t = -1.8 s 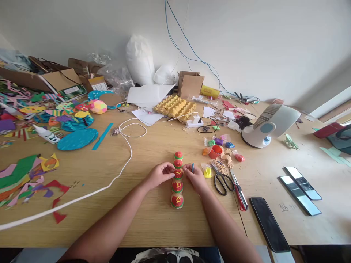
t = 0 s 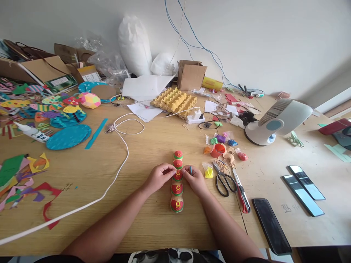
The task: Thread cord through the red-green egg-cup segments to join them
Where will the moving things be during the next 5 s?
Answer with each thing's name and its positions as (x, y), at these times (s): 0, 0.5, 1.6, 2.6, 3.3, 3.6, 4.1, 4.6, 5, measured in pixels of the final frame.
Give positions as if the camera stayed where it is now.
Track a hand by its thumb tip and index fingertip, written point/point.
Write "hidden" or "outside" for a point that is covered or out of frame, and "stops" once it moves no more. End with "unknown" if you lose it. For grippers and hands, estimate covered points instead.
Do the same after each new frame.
thin blue craft tool: (191, 169) (189, 171) (191, 169) (198, 167) (196, 169) stops
right hand: (181, 170)/(182, 173) (180, 172)/(178, 172) (181, 170)/(182, 172) (193, 164)/(187, 169) (187, 165)/(185, 173) stops

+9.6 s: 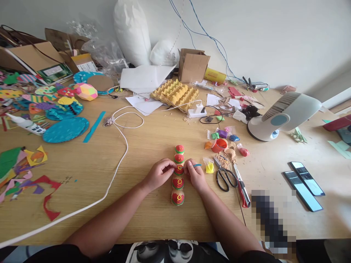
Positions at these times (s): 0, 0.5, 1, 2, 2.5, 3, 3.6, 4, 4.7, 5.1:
thin blue craft tool: (197, 165) (197, 165) (199, 165) (199, 161) (204, 162) (197, 172) (197, 175) (197, 178) (206, 170) (203, 169)
short yellow cord piece: hidden hidden hidden hidden (191, 160) (186, 164) (180, 168) (180, 174) (193, 161) (187, 167)
left hand: (174, 168)/(176, 169) (174, 168)/(177, 169) (174, 168)/(177, 169) (172, 165)/(175, 162) (172, 166)/(175, 164) (175, 172)/(175, 170) (177, 175)/(180, 172) (177, 175)/(175, 176) (173, 170)/(174, 167) (169, 165)/(172, 162)
right hand: (188, 161)/(186, 171) (188, 161)/(186, 170) (189, 160)/(187, 170) (191, 159)/(189, 159) (198, 157)/(195, 158) (188, 169)/(186, 169) (189, 168)/(186, 168) (188, 168)/(184, 171) (193, 163)/(193, 169) (191, 162)/(189, 164)

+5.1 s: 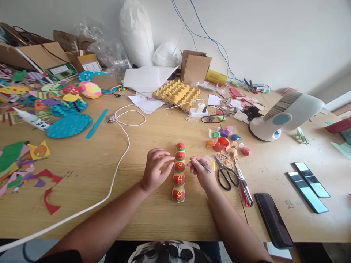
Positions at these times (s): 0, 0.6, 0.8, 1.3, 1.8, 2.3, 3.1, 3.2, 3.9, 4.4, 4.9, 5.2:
thin blue craft tool: (205, 167) (203, 166) (203, 166) (201, 164) (201, 178) (195, 182) (195, 181) stops
short yellow cord piece: (188, 164) (188, 163) (187, 164) (186, 167) (184, 170) (182, 172) stops
left hand: (171, 162)/(173, 159) (171, 162)/(175, 160) (171, 162)/(174, 159) (172, 162)/(175, 160) (179, 170)/(180, 164) (179, 172)/(180, 171) (178, 171)/(180, 168) (177, 171)/(180, 170) (181, 176)/(181, 167) (178, 170)/(179, 169) stops
right hand: (192, 159)/(190, 161) (190, 160)/(189, 163) (192, 157)/(190, 167) (191, 158)/(189, 166) (187, 164)/(186, 173) (182, 172)/(178, 174) (180, 174)/(179, 174) (180, 174)/(179, 174) (184, 170)/(181, 175) (187, 169)/(180, 171) (180, 171)/(180, 171) (180, 171)/(180, 171)

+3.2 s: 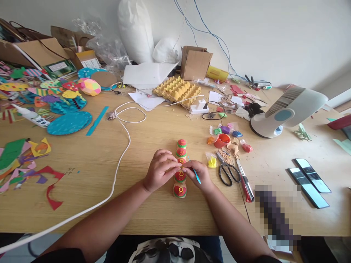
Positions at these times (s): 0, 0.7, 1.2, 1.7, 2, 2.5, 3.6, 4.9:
right hand: (181, 170)/(180, 170) (185, 166)/(182, 171) (189, 164)/(181, 167) (182, 167)/(181, 167) stops

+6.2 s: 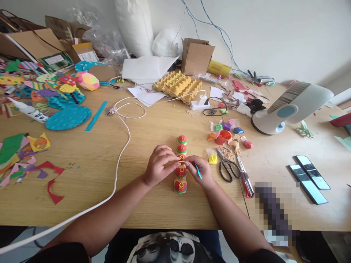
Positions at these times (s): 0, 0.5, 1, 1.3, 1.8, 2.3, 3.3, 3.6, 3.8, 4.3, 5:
thin blue craft tool: (199, 172) (199, 171) (199, 171) (199, 172) (199, 171) (199, 172) (199, 169) (201, 165) (202, 161) (199, 157) (198, 156)
short yellow cord piece: (182, 161) (183, 161) (183, 161) (183, 161) (182, 161) (182, 161) (183, 160) (185, 154) (187, 150) (185, 147) (184, 147)
left hand: (180, 163)/(181, 160) (179, 161)/(180, 159) (180, 161)/(181, 160) (180, 162)/(180, 160) (179, 160)/(179, 160) (179, 161)/(179, 161) (179, 160)/(179, 160) (177, 157)/(179, 152) (174, 153)/(177, 148) (176, 152)/(180, 144) (175, 152)/(180, 143)
right hand: (184, 162)/(183, 163) (186, 161)/(183, 162) (185, 161)/(183, 162) (185, 162)/(183, 162) (184, 162)/(183, 162) (185, 162)/(183, 164) (184, 162)/(183, 161) (189, 156)/(187, 157) (191, 152)/(190, 153) (189, 149)/(188, 150) (187, 149)/(186, 150)

